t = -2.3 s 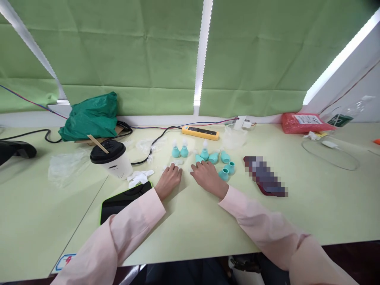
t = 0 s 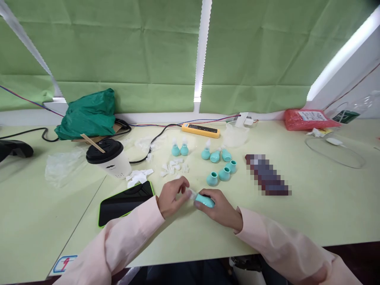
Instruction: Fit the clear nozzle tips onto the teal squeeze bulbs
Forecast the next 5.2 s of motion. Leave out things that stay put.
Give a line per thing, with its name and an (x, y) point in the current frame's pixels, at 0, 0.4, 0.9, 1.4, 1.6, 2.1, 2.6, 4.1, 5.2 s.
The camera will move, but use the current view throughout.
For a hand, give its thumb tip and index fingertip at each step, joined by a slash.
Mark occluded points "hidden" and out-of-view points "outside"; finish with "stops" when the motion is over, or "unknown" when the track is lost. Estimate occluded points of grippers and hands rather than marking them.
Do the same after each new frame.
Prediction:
teal squeeze bulb: (205, 201) (200, 208) (196, 185) (196, 177) stops
teal squeeze bulb: (226, 156) (226, 156) (226, 156) (226, 156) (226, 156) (226, 156) (226, 156) (226, 156) (218, 149)
clear nozzle tip: (194, 196) (187, 203) (183, 182) (185, 188) (191, 191) (195, 189) (194, 192) hidden hidden
left hand: (191, 190)/(190, 190) (192, 193)/(184, 203) (181, 176)/(182, 185) (190, 193)/(186, 190) (191, 190)/(190, 187) (190, 193)/(193, 192) (187, 193)/(191, 195) (173, 182)/(177, 181) (182, 185)/(184, 182)
right hand: (195, 205)/(200, 206) (192, 213)/(195, 216) (193, 189)/(190, 180) (191, 202)/(186, 183) (192, 199)/(190, 183) (194, 200)/(193, 182) (195, 204)/(192, 185) (193, 171)/(190, 159) (220, 157)/(219, 142)

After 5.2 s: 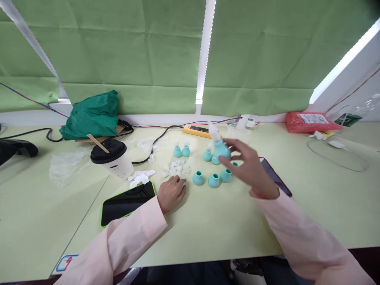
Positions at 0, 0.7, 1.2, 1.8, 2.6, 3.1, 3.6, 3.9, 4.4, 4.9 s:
teal squeeze bulb: (221, 150) (203, 206) (206, 197) (202, 205) (205, 191) stops
clear nozzle tip: (216, 136) (189, 200) (197, 192) (190, 200) (185, 183) (192, 186) (199, 191) (199, 191) stops
white nozzle cap: (212, 127) (175, 188) (178, 176) hidden hidden hidden hidden hidden hidden hidden
left hand: (185, 186)/(186, 182) (181, 175)/(177, 193) (183, 183)/(187, 175) (196, 194)/(185, 204) (190, 186)/(186, 180) (192, 190)/(191, 181) (189, 192)/(196, 188) (189, 193)/(196, 191) (191, 193)/(193, 194) (192, 191)/(193, 195)
right hand: (223, 158)/(222, 143) (193, 211)/(191, 202) (197, 198)/(196, 197) (192, 210)/(193, 208) (200, 196)/(198, 187) (202, 195)/(202, 185) (198, 194)/(199, 188) (199, 194)/(199, 188) (199, 197)/(199, 190) (199, 198)/(198, 192)

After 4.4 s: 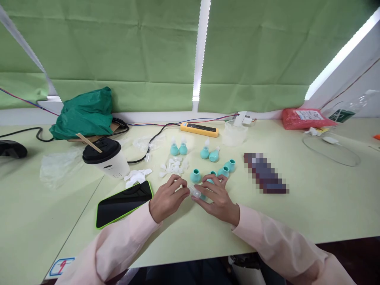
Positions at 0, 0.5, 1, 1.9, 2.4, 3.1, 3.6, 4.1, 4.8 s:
teal squeeze bulb: (205, 153) (205, 153) (205, 153) (205, 153) (208, 151) (203, 213) (207, 218) (205, 205) (206, 204)
clear nozzle tip: (195, 192) (196, 194) (207, 162) hidden hidden hidden hidden hidden hidden
clear nozzle tip: hidden hidden hidden hidden hidden (191, 209) (197, 207) (193, 195) (195, 191)
white nozzle cap: hidden hidden hidden hidden (213, 150) (173, 185) (177, 175) hidden hidden
left hand: (187, 192)/(189, 194) (188, 191)/(189, 195) (175, 176)/(175, 177) (187, 196)/(191, 193) (180, 187)/(179, 188) (179, 178)/(174, 195) (180, 179)/(180, 174) (186, 198)/(190, 186) (187, 197)/(194, 195)
right hand: (195, 196)/(195, 189) (195, 197)/(195, 191) (209, 167)/(204, 160) (209, 145)/(214, 138) (207, 155)/(212, 147) (186, 214)/(188, 207) (194, 215)/(194, 211) (196, 209)/(199, 201) (199, 202)/(202, 198)

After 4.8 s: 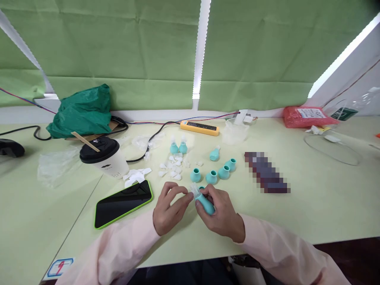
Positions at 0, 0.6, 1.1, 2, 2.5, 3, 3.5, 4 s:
teal squeeze bulb: (206, 204) (207, 200) (219, 195) (212, 215) (214, 158) (210, 163) stops
teal squeeze bulb: (214, 155) (214, 155) (214, 155) (214, 155) (214, 155) (214, 155) (214, 144) (204, 195)
clear nozzle tip: (195, 192) (194, 187) (207, 182) (172, 195) (190, 198) (188, 184) (183, 186) hidden
clear nozzle tip: hidden hidden hidden hidden hidden hidden (203, 137) (185, 194)
white nozzle cap: hidden hidden hidden hidden hidden hidden (196, 133) (165, 186)
left hand: (187, 197)/(194, 196) (188, 188)/(190, 194) (183, 185)/(184, 189) (181, 183)/(169, 205) (195, 203)/(193, 198) (188, 194)/(192, 179) (180, 176)/(179, 173) (173, 170)/(165, 195)
right hand: (199, 202)/(202, 199) (200, 199)/(203, 194) (210, 194)/(211, 183) (201, 218)/(199, 210) (210, 156)/(210, 154) (217, 153)/(213, 149) (212, 151)/(209, 149) (197, 203)/(206, 204)

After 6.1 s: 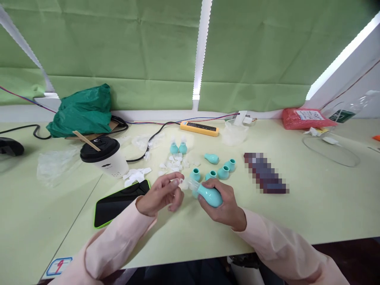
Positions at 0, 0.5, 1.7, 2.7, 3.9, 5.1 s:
teal squeeze bulb: (196, 175) (196, 175) (196, 175) (206, 171) (203, 172) (203, 172)
teal squeeze bulb: (200, 195) (200, 195) (230, 184) stops
teal squeeze bulb: (183, 148) (183, 148) (183, 148) (183, 148) (197, 162) (201, 205)
teal squeeze bulb: (174, 148) (174, 148) (174, 148) (174, 148) hidden (167, 202)
clear nozzle tip: (194, 186) (194, 185) (195, 192) (202, 179) (200, 183) (200, 183)
clear nozzle tip: hidden hidden hidden hidden (190, 149) (192, 194)
left hand: (181, 180)/(185, 185) (175, 177)/(180, 175) (199, 196)/(198, 190) (204, 181)/(208, 176) (196, 144)/(192, 147) (181, 169)/(181, 173)
right hand: (202, 197)/(205, 191) (202, 196)/(201, 185) (232, 185)/(230, 178) (222, 199)/(215, 192) (214, 204)/(227, 181) (191, 209)/(194, 207)

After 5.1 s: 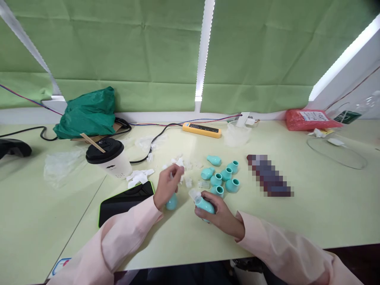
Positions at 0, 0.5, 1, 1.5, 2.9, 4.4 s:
teal squeeze bulb: (205, 207) (207, 211) (206, 218) (197, 204) (201, 189) (201, 189)
teal squeeze bulb: (172, 203) (172, 210) (172, 219) (170, 210) (172, 213) (185, 195)
clear nozzle tip: (196, 196) (196, 202) (194, 210) (194, 185) (205, 191) hidden
left hand: (185, 170)/(185, 174) (202, 192)/(193, 208) (204, 200)/(191, 216) (199, 189)/(197, 182) (200, 192)/(200, 194) (160, 160)/(160, 161)
right hand: (195, 210)/(199, 209) (201, 213)/(195, 208) (198, 223)/(197, 225) (194, 206)/(190, 192) (204, 199)/(203, 187) (193, 203)/(193, 177)

